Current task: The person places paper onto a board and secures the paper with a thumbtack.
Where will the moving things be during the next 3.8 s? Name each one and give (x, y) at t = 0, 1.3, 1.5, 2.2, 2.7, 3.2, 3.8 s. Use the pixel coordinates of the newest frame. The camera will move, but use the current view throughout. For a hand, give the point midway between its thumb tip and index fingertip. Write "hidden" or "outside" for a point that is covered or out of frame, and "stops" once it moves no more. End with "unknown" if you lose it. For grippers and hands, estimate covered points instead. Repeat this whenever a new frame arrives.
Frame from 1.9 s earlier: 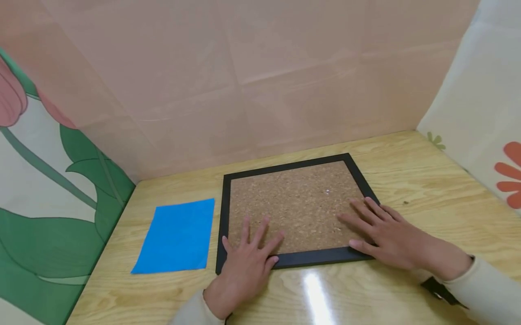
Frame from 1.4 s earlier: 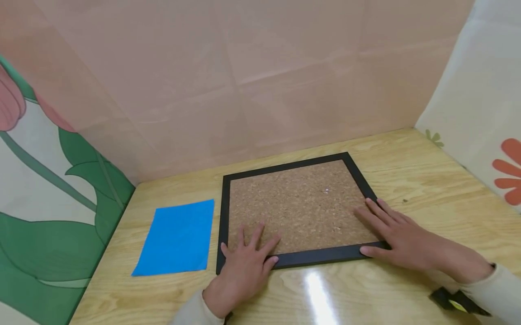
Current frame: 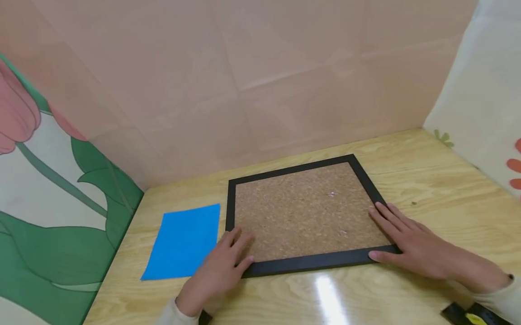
blue paper sheet: (184, 242) (185, 243) (184, 244) (184, 243) (188, 241) (190, 237) (187, 229)
left hand: (269, 245) (183, 233) (182, 234) (170, 232) (169, 237) (169, 234) (164, 223)

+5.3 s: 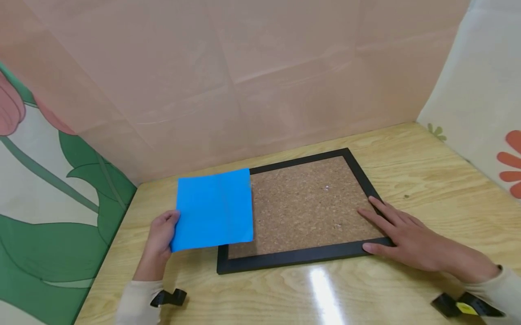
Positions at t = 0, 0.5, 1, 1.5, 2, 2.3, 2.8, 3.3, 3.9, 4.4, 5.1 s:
blue paper sheet: (214, 209) (254, 202) (288, 211) stops
left hand: (193, 212) (233, 208) (263, 208) (263, 208) (265, 210) (265, 210) (257, 205) (284, 243) (282, 247) (281, 248) unknown
right hand: (375, 225) (374, 225) (375, 225) (375, 225) (375, 226) (375, 226) (375, 224) (375, 225) (375, 224) (375, 225) (406, 195)

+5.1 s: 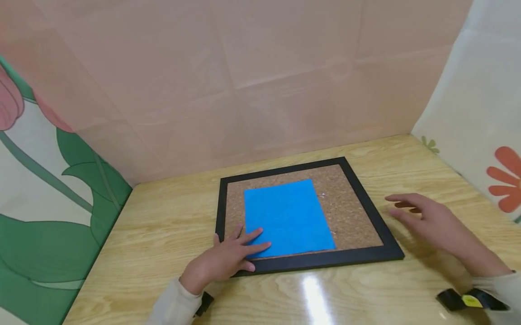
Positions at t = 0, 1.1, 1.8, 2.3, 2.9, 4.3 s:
right hand: (401, 205) (408, 203) (412, 204) (411, 204) (412, 202) (407, 204)

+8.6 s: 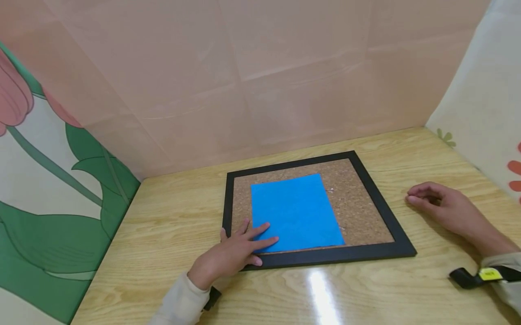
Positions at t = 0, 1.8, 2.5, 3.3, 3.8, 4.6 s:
small metal thumbtack: (408, 196) (407, 195) (407, 198) (407, 195) (396, 191) hidden
right hand: (422, 196) (421, 195) (421, 198) (420, 196) (408, 192) unknown

